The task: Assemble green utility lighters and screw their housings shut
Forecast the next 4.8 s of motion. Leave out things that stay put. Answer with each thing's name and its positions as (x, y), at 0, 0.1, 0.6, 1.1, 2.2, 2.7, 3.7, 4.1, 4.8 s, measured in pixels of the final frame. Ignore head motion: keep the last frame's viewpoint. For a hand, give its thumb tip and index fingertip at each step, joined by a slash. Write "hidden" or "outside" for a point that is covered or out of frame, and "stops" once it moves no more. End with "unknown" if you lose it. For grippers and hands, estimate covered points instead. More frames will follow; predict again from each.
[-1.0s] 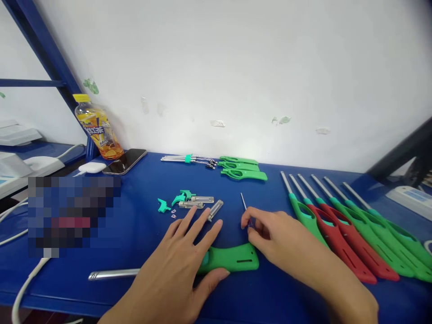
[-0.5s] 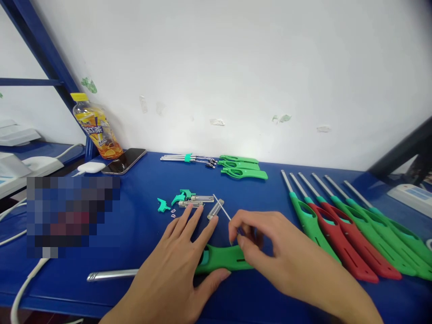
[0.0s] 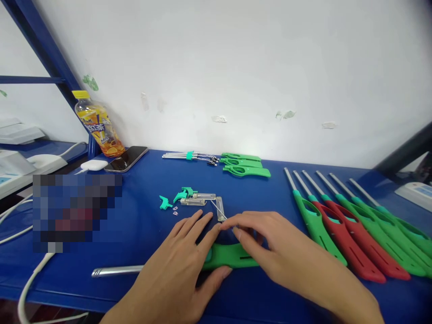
green utility lighter: (216, 257) (216, 257) (215, 253) (214, 251) (226, 263) (226, 264) (228, 264) (224, 255) (225, 253)
small screwdriver with purple and red handle: (230, 226) (230, 226) (231, 227) (233, 228) (268, 204) (247, 224) (244, 224) (267, 231) (270, 231)
clear plastic fuel tank: (220, 208) (220, 208) (220, 207) (221, 208) (231, 207) stops
tiny metal screw: hidden hidden hidden hidden (248, 213) (233, 231) (231, 234) (253, 240) (256, 241)
left hand: (224, 267)/(225, 225) (223, 265)/(224, 224) (221, 260)/(221, 223) (217, 254)/(217, 217) (218, 265)/(232, 248) (220, 268)/(233, 250) (220, 269)/(233, 252) (223, 265)/(234, 243) (221, 262)/(235, 240)
right hand: (238, 230)/(217, 228) (237, 228)/(217, 225) (240, 228)/(220, 226) (240, 227)/(219, 226) (248, 205)/(250, 216) (238, 227)/(229, 230) (239, 227)/(236, 235) (258, 233)/(255, 242) (260, 233)/(258, 241)

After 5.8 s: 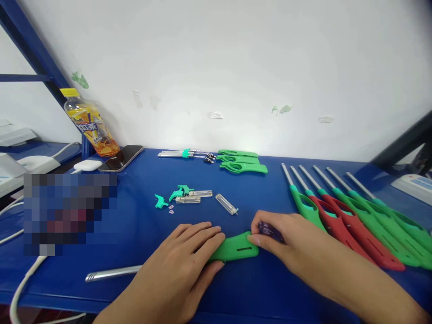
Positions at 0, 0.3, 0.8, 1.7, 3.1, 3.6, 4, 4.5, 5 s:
small screwdriver with purple and red handle: (265, 229) (265, 230) (264, 228) (277, 207) (270, 200) (270, 201) (270, 216) stops
right hand: (252, 233)/(259, 244) (252, 233)/(259, 245) (250, 231)/(260, 244) (254, 205)/(267, 225) (261, 176)/(277, 221) (262, 177)/(272, 224) (270, 182)/(269, 198) (275, 189)/(266, 211) (268, 187)/(257, 200)

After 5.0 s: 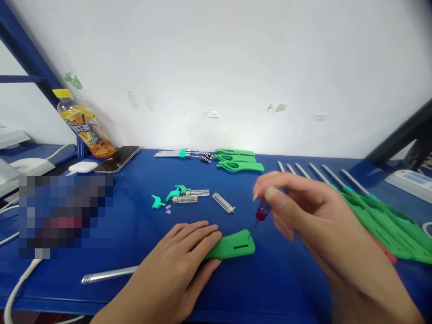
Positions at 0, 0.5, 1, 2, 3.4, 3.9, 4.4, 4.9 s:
small screwdriver with purple and red handle: (261, 213) (261, 212) (259, 213) (261, 209) (266, 216) (260, 219) (271, 215) (283, 229)
left hand: (215, 258)/(226, 233) (215, 260)/(226, 233) (213, 257)/(223, 237) (216, 258)/(221, 238) (215, 258)/(222, 236) (215, 259)/(223, 233) (211, 257)/(223, 237) (219, 264)/(222, 244)
right hand: (260, 184)/(251, 197) (264, 182)/(252, 196) (260, 188)/(252, 198) (263, 184)/(247, 192) (265, 202)/(257, 208) (252, 206)/(245, 209) (274, 197)/(257, 199) (279, 216)/(262, 212)

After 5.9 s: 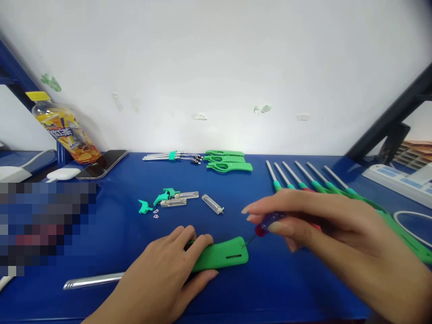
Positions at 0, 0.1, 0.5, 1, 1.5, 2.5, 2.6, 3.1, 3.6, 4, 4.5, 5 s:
green utility lighter: (209, 257) (208, 256) (200, 251) (203, 248) (203, 249) (203, 249) (203, 248) (205, 249) (207, 251) stops
small screwdriver with purple and red handle: (262, 229) (258, 228) (262, 224) (264, 229) (264, 241) (266, 232) (266, 233) (266, 234) (268, 242) (264, 240) (267, 238) (266, 233)
right hand: (263, 219)/(246, 217) (247, 219)/(241, 226) (265, 214)/(259, 213) (272, 206)/(257, 229) (259, 226)/(283, 241) (292, 226)/(267, 237) (287, 228)/(266, 232) (282, 219)/(262, 229) (280, 241)/(266, 242) (275, 234)/(270, 228) (267, 250)/(300, 238) (260, 238)/(277, 228)

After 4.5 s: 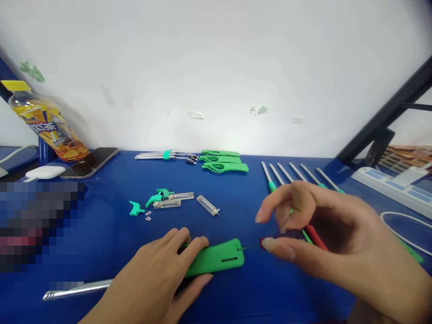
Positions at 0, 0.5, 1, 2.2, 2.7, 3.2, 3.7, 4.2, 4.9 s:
green utility lighter: (205, 260) (205, 260) (205, 260) (206, 260) (208, 266) (250, 234) (280, 211) (271, 202) (271, 202)
small screwdriver with purple and red handle: (266, 242) (265, 238) (259, 238) (283, 222) (345, 196) (406, 195) (421, 199) (403, 197) (338, 196)
green housing half, smooth cover: (225, 167) (225, 167) (225, 167) (225, 167) (225, 167) (225, 167) (225, 167) (263, 162) (235, 164)
left hand: (201, 266)/(209, 243) (200, 268)/(208, 246) (201, 269)/(208, 247) (204, 269)/(211, 245) (202, 282)/(211, 247) unknown
right hand: (265, 256)/(299, 242) (259, 243)/(277, 232) (265, 230)/(260, 237) (296, 186)/(289, 192) outside/(403, 149) unknown

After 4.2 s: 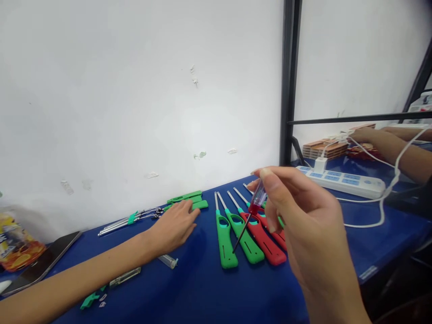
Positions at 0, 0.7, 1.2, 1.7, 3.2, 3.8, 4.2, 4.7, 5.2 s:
small screwdriver with purple and red handle: (253, 210) (233, 219) (218, 215) (212, 238) (216, 242) stops
green housing half, smooth cover: (194, 206) (186, 211) (154, 278) (159, 321) (157, 294) stops
metal nozzle tube with teal collar and wires: (131, 221) (131, 221) (131, 221) (131, 221) (127, 226) outside outside outside outside
left hand: (196, 226)/(199, 218) (177, 224)/(177, 215) (108, 304)/(118, 308) outside (124, 235)/(126, 223) outside outside outside outside
right hand: (261, 173)/(254, 175) (225, 189)/(226, 196) (208, 212)/(205, 217) (206, 257)/(199, 255) outside/(187, 309) outside/(180, 316) outside/(183, 318) (192, 323)/(188, 310) (193, 322)/(188, 310)

